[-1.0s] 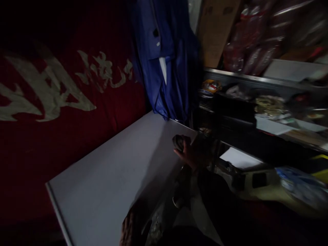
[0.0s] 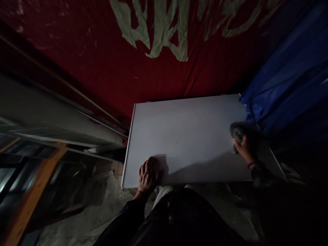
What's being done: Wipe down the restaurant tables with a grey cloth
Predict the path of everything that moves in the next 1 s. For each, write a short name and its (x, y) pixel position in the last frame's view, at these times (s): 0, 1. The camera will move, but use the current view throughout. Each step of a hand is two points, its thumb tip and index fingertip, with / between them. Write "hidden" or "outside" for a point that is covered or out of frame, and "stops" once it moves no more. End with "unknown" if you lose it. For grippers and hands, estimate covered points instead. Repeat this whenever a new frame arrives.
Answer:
left hand: (158, 170)/(154, 159) (161, 177)/(156, 164)

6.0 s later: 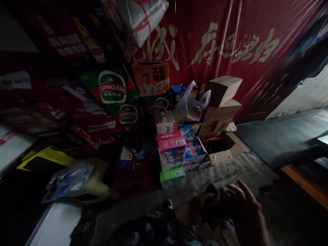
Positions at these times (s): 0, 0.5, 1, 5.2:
grey cloth: (215, 205) (177, 164) (169, 153) (204, 108)
right hand: (237, 199)/(234, 183) (179, 164)/(184, 153) (169, 156)/(172, 153) (203, 110)/(203, 107)

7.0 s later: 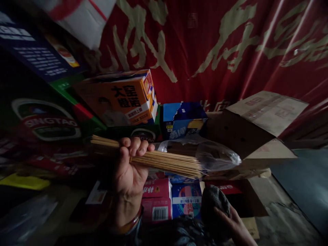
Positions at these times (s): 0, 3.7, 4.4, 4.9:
grey cloth: (214, 205) outside outside outside
bundle of wooden chopsticks: (149, 157) (154, 245) (269, 239) (261, 197)
left hand: (125, 147)/(126, 149) (120, 231)/(120, 243) (238, 203)/(249, 212) (250, 175)/(259, 185)
right hand: (216, 206)/(212, 200) (198, 236)/(190, 232) outside outside

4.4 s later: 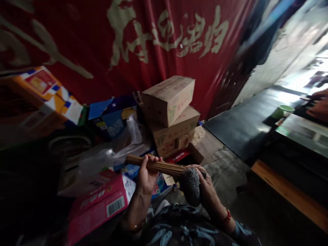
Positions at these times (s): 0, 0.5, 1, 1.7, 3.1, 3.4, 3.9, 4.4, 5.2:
grey cloth: (191, 184) (214, 180) (262, 186) outside (268, 100) (270, 94) (293, 78) (282, 72) (280, 67)
bundle of wooden chopsticks: (156, 165) (157, 146) (185, 165) (299, 177) (243, 95) (245, 90) (265, 75) (263, 69) (265, 61)
thin wooden skewers: hidden (225, 167) (282, 180) outside (263, 95) (261, 89) (282, 75) (277, 69) (275, 63)
left hand: (147, 157)/(148, 158) (151, 136)/(152, 139) (193, 150)/(193, 151) (317, 165)/(296, 164) (246, 90)/(241, 94) (248, 85)/(243, 89) (271, 71)/(264, 76) (268, 66)/(264, 69) (269, 58)/(266, 61)
right hand: (195, 168)/(188, 169) (222, 169)/(215, 166) unknown

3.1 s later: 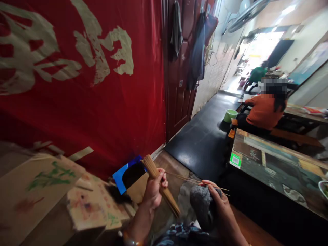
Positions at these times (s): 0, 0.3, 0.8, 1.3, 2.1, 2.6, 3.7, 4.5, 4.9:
grey cloth: (202, 204) (209, 162) (230, 118) (220, 101) (218, 91) (232, 86) (230, 80) (238, 75) (234, 73)
bundle of wooden chopsticks: (161, 186) (174, 154) (201, 113) (202, 97) (204, 84) (218, 79) (224, 71) (230, 70) (230, 67)
thin wooden skewers: (195, 182) (197, 150) (219, 112) (214, 97) (213, 86) (226, 82) (230, 78) (235, 73) (233, 71)
left hand: (166, 171)/(163, 173) (177, 144)/(173, 147) (206, 108)/(202, 112) (206, 93)/(203, 96) (207, 81)/(204, 84) (221, 77)/(218, 79) (226, 69)/(224, 71) (230, 68)/(230, 68) (231, 66)/(231, 67)
right hand: (210, 187)/(203, 185) (216, 151)/(210, 153) (237, 112)/(232, 116) (225, 96)/(223, 100) (219, 89)/(218, 91) (232, 85)/(232, 85) (231, 78)/(230, 80) (239, 74)/(237, 75) (235, 71)/(234, 73)

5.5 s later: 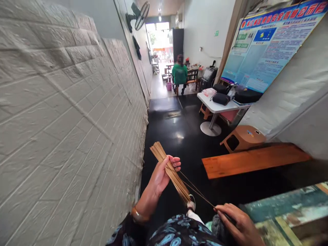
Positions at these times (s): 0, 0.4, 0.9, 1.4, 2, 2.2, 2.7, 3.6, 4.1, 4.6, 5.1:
grey cloth: (220, 228) (226, 159) (213, 126) (201, 107) (204, 98) (214, 98) (240, 95) (230, 94) (221, 92) (217, 90) (231, 89)
bundle of wooden chopsticks: (171, 173) (191, 128) (198, 105) (192, 93) (197, 89) (207, 88) (218, 85) (213, 88) (206, 85) (209, 83) (213, 83)
thin wooden skewers: (197, 193) (209, 140) (206, 114) (197, 99) (201, 92) (211, 91) (230, 93) (220, 93) (213, 91) hidden hidden
left hand: (170, 158)/(172, 160) (193, 120)/(191, 122) (200, 99)/(198, 102) (193, 87)/(193, 90) (199, 84)/(198, 87) (208, 83)/(206, 86) (218, 81)/(216, 84) (212, 83)/(211, 88) (206, 81)/(205, 85) (210, 80)/(208, 83) (213, 80)/(211, 83)
right hand: (219, 216)/(214, 211) (223, 152)/(220, 154) (212, 124)/(210, 123) (201, 105)/(199, 106) (204, 96)/(203, 97) (214, 96)/(213, 96) (240, 94)/(238, 94) (228, 93)/(226, 94) (220, 91)/(218, 92) (215, 89)/(214, 90) (230, 85)/(229, 89)

